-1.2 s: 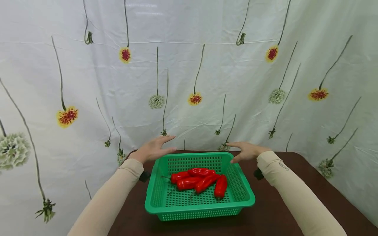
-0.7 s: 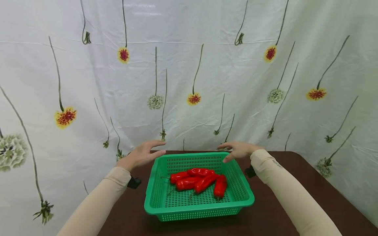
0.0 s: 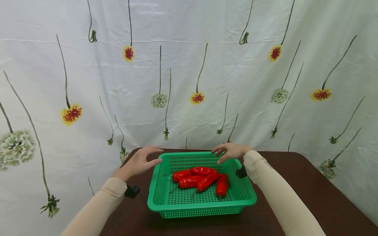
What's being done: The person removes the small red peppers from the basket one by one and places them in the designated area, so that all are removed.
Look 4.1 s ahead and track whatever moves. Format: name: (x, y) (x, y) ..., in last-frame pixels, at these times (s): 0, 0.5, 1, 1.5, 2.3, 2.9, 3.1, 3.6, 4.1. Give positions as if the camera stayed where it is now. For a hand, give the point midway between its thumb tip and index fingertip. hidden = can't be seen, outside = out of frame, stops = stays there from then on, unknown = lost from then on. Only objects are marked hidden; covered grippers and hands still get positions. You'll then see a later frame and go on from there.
left hand: (156, 155) (154, 164) (153, 172) (152, 176) stops
right hand: (206, 158) (202, 165) (200, 170) (199, 173) (201, 178) stops

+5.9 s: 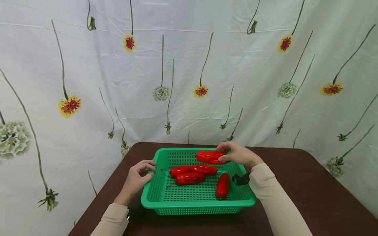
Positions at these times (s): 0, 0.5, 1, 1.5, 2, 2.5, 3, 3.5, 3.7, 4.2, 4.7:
small red pepper: (211, 157) (221, 157) (239, 151) (251, 154) (256, 162) (259, 168) (261, 171) stops
right hand: (209, 155) (219, 155) (235, 150) (246, 155) (251, 163) (254, 170) (256, 173) stops

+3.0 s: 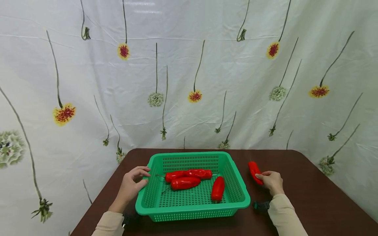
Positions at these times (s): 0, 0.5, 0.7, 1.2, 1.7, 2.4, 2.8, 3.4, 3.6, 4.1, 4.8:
right hand: (251, 175) (250, 175) (250, 176) (250, 176) (250, 176) (255, 170) (248, 161) (229, 157) (223, 158) (206, 162) (188, 168)

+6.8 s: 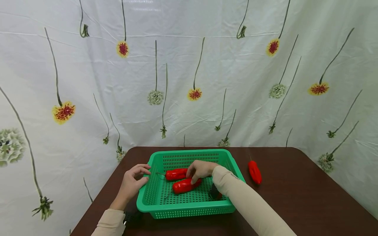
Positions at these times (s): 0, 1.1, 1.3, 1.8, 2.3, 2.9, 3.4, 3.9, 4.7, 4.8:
small red pepper: (187, 186) (188, 190) (189, 191) (189, 190) (188, 187) (188, 180) (185, 174) (186, 193) (180, 195) (180, 195)
right hand: (182, 180) (183, 188) (183, 188) (183, 188) (182, 184) (181, 177) (179, 168) (180, 176) (173, 191) (173, 192)

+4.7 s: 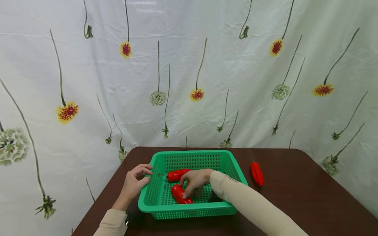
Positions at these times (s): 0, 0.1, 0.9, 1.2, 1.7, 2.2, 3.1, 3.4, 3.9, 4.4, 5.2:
small red pepper: (181, 195) (181, 196) (186, 195) (187, 195) (189, 192) (191, 179) (203, 161) (213, 155) (230, 150) (238, 152) (256, 159)
right hand: (175, 192) (174, 193) (178, 192) (179, 192) (181, 189) (184, 177) (198, 158) (208, 153) (226, 148) (234, 149) (251, 156)

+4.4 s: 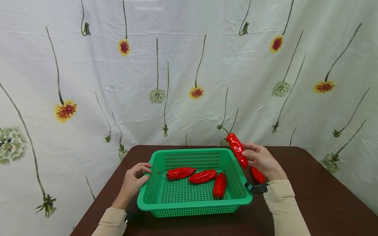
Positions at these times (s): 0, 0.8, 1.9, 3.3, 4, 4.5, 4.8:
small red pepper: (237, 150) (256, 158) (269, 173) (268, 175) stops
right hand: (233, 148) (251, 155) (263, 170) (266, 169) (258, 157) (244, 153) (235, 151)

